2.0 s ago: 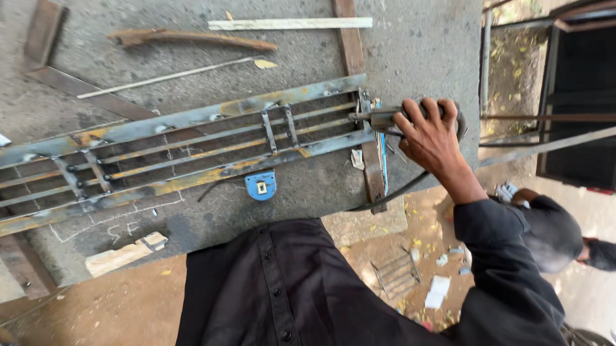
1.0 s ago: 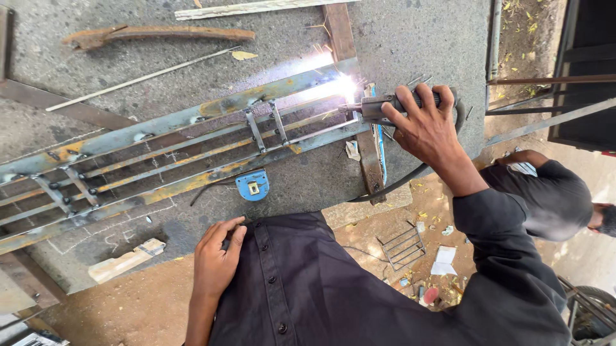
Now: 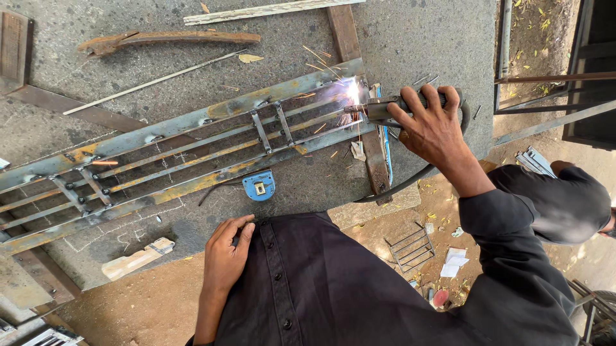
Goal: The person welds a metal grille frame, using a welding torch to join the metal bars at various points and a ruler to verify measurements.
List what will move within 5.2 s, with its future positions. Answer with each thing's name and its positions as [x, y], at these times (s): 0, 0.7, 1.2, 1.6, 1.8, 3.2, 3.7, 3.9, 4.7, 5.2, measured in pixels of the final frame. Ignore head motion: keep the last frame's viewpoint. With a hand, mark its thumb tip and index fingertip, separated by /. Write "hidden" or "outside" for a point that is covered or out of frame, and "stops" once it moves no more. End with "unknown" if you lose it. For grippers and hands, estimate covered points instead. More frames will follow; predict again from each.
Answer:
black welding electrode holder: [396, 108] [396, 107] [400, 118] [398, 113] [398, 114] [401, 117] [400, 112] [400, 113] [444, 80] [503, 121]
left hand: [252, 225]/[250, 216] [253, 225]/[252, 216] [253, 225]/[252, 216] [254, 224]/[252, 216] [254, 224]/[252, 215] [254, 225]/[252, 216] [253, 226]/[251, 218] [252, 228]/[250, 219] [246, 238]/[247, 226] [210, 224]/[207, 212]
right hand: [404, 135]/[391, 108] [405, 134]/[390, 108] [411, 132]/[394, 120] [412, 128]/[394, 117] [411, 128]/[393, 116] [412, 128]/[393, 117] [413, 129]/[396, 115] [412, 132]/[397, 116] [423, 103]/[465, 81] [528, 121]/[513, 109]

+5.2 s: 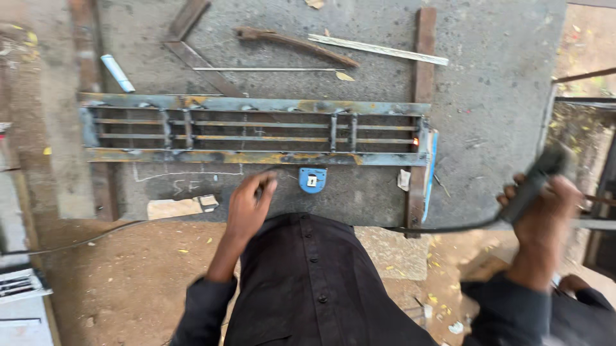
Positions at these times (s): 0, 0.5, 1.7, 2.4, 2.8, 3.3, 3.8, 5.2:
black welding electrode holder: [535, 183] [434, 275] [394, 220] [372, 210] [353, 227] [245, 244] [217, 232] [208, 238]
thin grey welding rod: [269, 69] [293, 64] [293, 167] [270, 184] [302, 160] [157, 177] [164, 166] [159, 171]
left hand: [276, 181]/[274, 174] [296, 67]/[292, 60] [296, 177]/[299, 167] [273, 195]/[272, 181] [265, 234]/[259, 225] [214, 261]/[214, 252] [177, 258]/[181, 248] [159, 269]/[159, 263]
right hand: [558, 183]/[544, 178] [479, 292]/[453, 265] [403, 249]/[379, 216] [379, 231]/[366, 210] [368, 241]/[345, 220] [219, 276]/[241, 237] [194, 256]/[223, 227] [184, 263]/[212, 232]

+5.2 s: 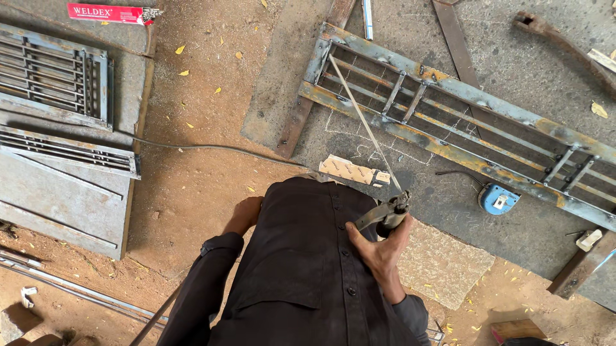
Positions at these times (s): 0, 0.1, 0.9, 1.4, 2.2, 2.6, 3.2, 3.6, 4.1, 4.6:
thin grey welding rod: [366, 123] [366, 125] [368, 126] [367, 125] [367, 123] [367, 123] [366, 123] [366, 124] [367, 124] [371, 135]

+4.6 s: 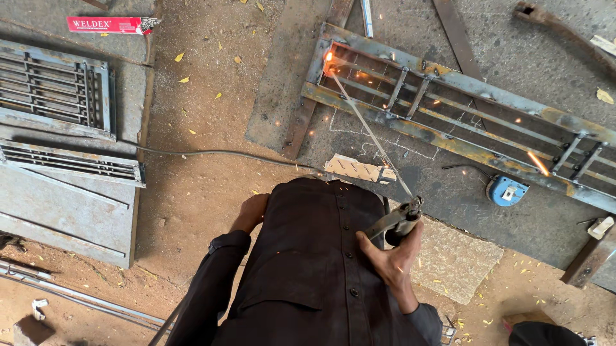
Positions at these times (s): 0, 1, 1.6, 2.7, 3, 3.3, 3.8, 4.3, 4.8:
black welding electrode holder: [399, 220] [396, 210] [396, 212] [396, 210] [396, 209] stops
right hand: [360, 234]/[402, 216] [355, 229]/[397, 211] [355, 228]/[393, 215] [355, 228]/[393, 211] [354, 226]/[392, 211] [356, 225]/[396, 206] [356, 226]/[397, 206] [355, 223]/[398, 205] [354, 222]/[393, 206]

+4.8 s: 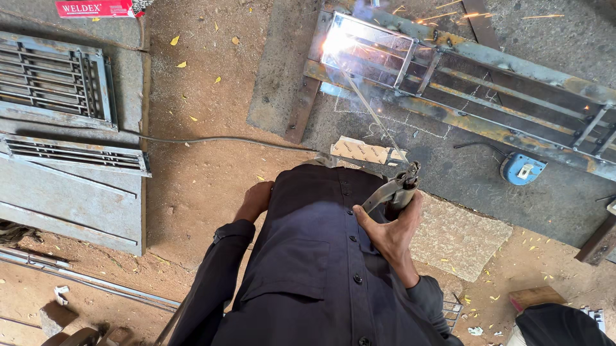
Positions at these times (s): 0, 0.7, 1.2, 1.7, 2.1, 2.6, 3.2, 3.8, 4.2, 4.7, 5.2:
black welding electrode holder: [398, 190] [400, 192] [399, 192] [399, 194] [401, 195] [448, 217] [532, 271] outside outside outside outside
thin grey welding rod: [372, 111] [373, 112] [371, 114] [371, 116] [375, 119] [434, 105] outside outside outside hidden hidden
left hand: [280, 191]/[277, 186] [280, 191]/[277, 187] [279, 191]/[277, 187] [277, 191]/[277, 186] [279, 191]/[278, 187] [277, 191]/[276, 187] [364, 173]/[365, 167] [447, 136]/[469, 119] [449, 134]/[464, 124] [448, 137]/[451, 135] [450, 136]/[459, 126]
right hand: [356, 209]/[398, 191] [358, 210]/[402, 189] [357, 211]/[398, 191] [357, 211]/[398, 193] [359, 212]/[401, 192] [397, 227]/[439, 203] [512, 277]/[520, 249] outside outside outside/[613, 295] outside/[608, 297]

